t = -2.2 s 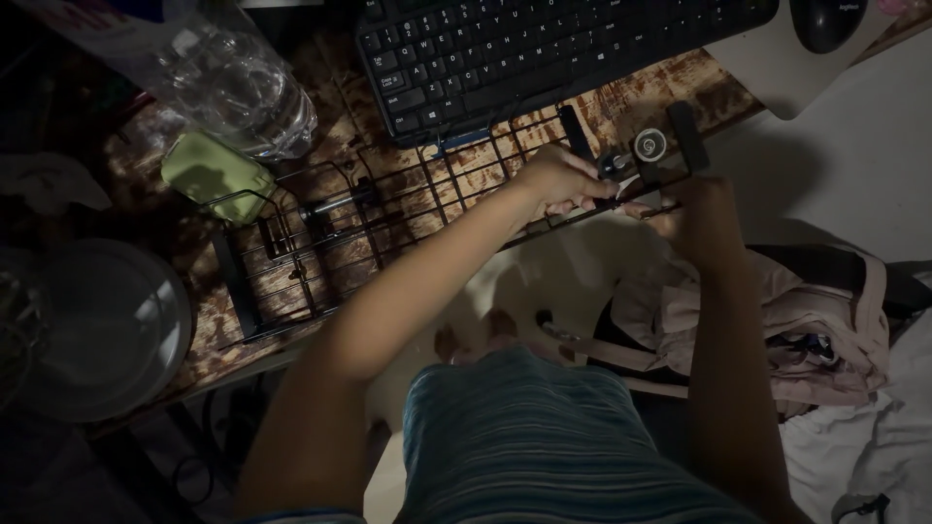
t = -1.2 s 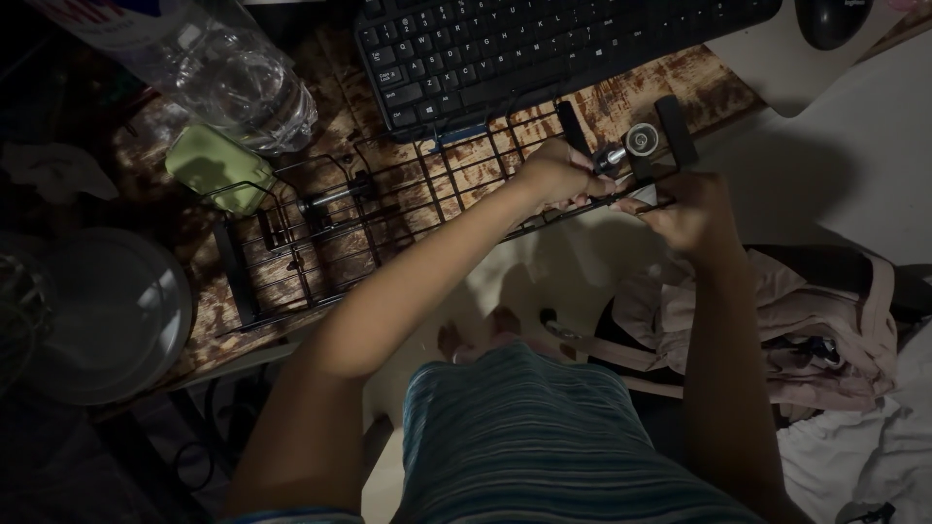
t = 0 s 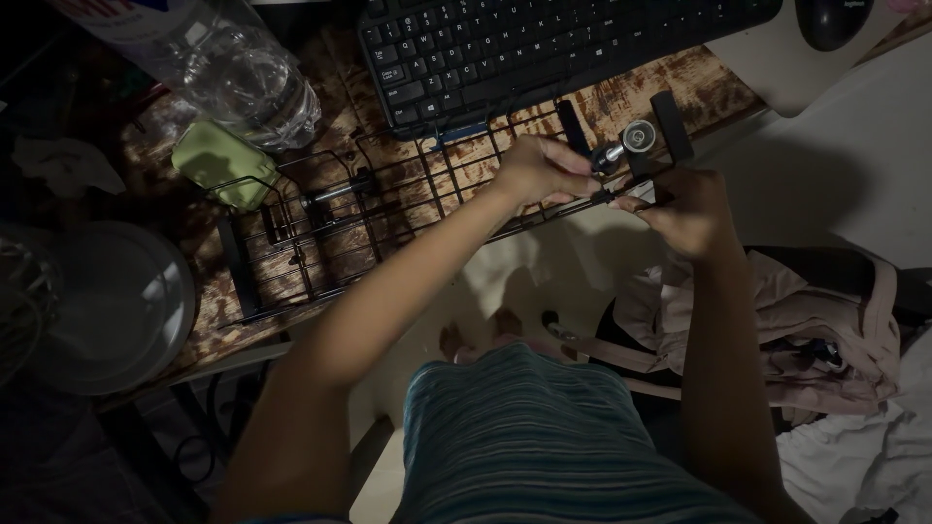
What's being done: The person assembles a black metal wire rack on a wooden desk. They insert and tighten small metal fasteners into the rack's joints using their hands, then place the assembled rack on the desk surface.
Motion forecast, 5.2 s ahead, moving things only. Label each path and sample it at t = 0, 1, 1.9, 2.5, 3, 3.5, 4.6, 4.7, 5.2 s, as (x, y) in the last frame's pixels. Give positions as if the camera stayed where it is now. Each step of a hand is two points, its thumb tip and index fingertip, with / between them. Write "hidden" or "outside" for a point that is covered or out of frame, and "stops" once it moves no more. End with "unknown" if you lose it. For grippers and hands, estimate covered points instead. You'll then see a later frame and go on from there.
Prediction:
right hand: (616, 204)/(633, 189) (614, 206)/(634, 197) (615, 206)/(638, 201) (612, 201)/(646, 201) (611, 203)/(648, 202) (607, 203)/(636, 195) (603, 203)/(627, 182) (603, 203)/(629, 185) (605, 203)/(644, 193)

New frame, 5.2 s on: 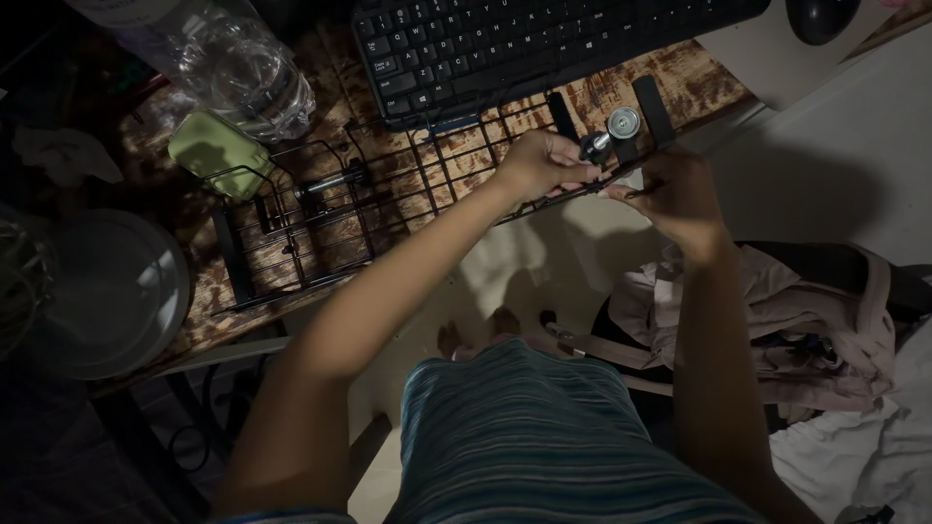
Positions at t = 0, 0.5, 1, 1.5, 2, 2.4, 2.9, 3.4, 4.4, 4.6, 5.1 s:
small metal hex key: (633, 194) (631, 199) (629, 199) (622, 193) (615, 195) (621, 197) (621, 198) (624, 199) stops
right hand: (601, 198)/(639, 188) (598, 194)/(626, 185) (601, 192)/(617, 176) (592, 196)/(617, 177) (586, 199)/(625, 188) (590, 196)/(600, 180) (594, 196)/(606, 178) (596, 198)/(608, 179) stops

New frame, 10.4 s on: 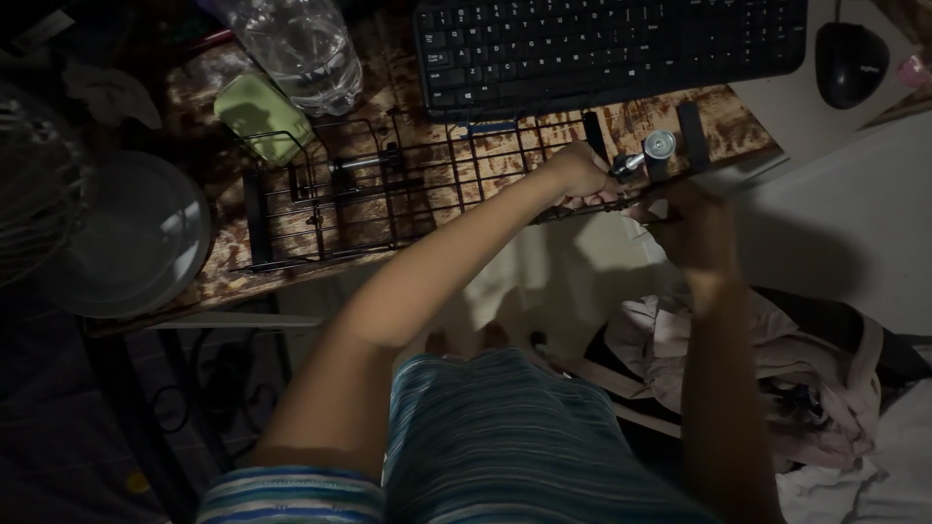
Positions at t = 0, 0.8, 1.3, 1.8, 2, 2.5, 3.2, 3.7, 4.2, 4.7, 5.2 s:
black metal clamp bracket with silver screw: (663, 163) (660, 153) (658, 139) (650, 136) (651, 138) (677, 148) (670, 156) (675, 142) (685, 112) (446, 158) (397, 268)
small metal hex key: (657, 221) (647, 236) (655, 232) (722, 173) (708, 166) (728, 146) hidden hidden hidden hidden hidden
left hand: (622, 189)/(606, 197) (618, 207)/(622, 189) (608, 198)/(631, 188) (620, 195)/(631, 186) (632, 170)/(636, 157) (685, 84)/(679, 114) (697, 95)/(694, 89) (702, 82)/(699, 65) (672, 65)/(672, 33) (519, 98)/(526, 96) (439, 123)/(438, 109)
right hand: (630, 210)/(645, 199) (626, 215)/(643, 199) (633, 209)/(646, 204) (692, 162)/(688, 166) (678, 156)/(670, 159) (703, 135)/(693, 147) outside/(918, 171) (681, 142)/(680, 126) (701, 70)/(707, 50) (496, 33)/(488, 16) (399, 80)/(392, 66)

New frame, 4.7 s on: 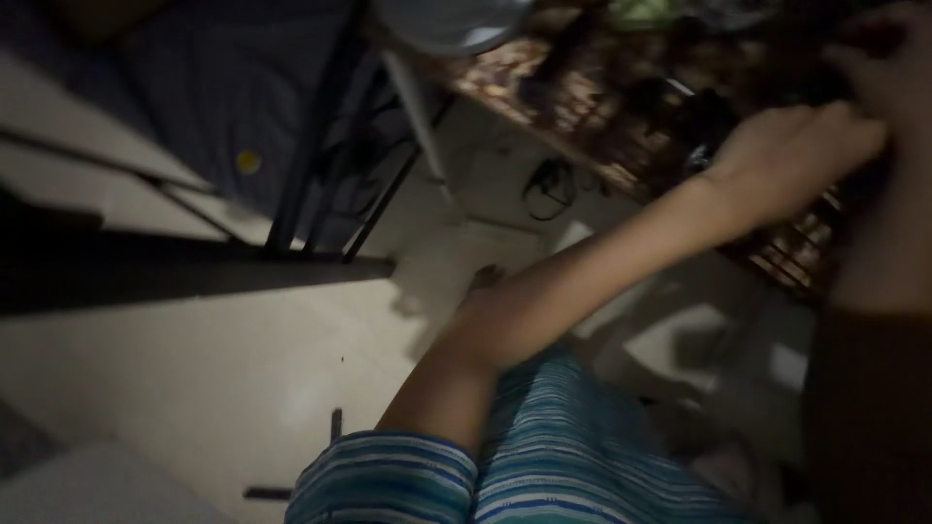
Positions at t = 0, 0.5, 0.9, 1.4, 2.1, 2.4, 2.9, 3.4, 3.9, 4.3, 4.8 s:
black metal clamp bracket with silver screw: (714, 134) (579, 186) (487, 222) (372, 417) (273, 503) (272, 477) (313, 476) (413, 286) (793, 159) outside outside
left hand: (841, 139)/(850, 143) (753, 98)/(768, 85) (561, 176)/(562, 160) (387, 374)/(387, 374) (313, 446)/(304, 447) (315, 432)/(306, 431) (334, 423)/(330, 421) (459, 271)/(448, 257) (799, 132)/(819, 113) outside outside
right hand: (839, 60)/(852, 38) (715, 26)/(721, 8) (506, 145)/(507, 124) (370, 343)/(363, 338) (381, 427)/(364, 422) (364, 416)/(363, 417) (358, 413)/(355, 410) (451, 269)/(446, 272) (823, 150)/(794, 167) (921, 220)/(889, 226) outside

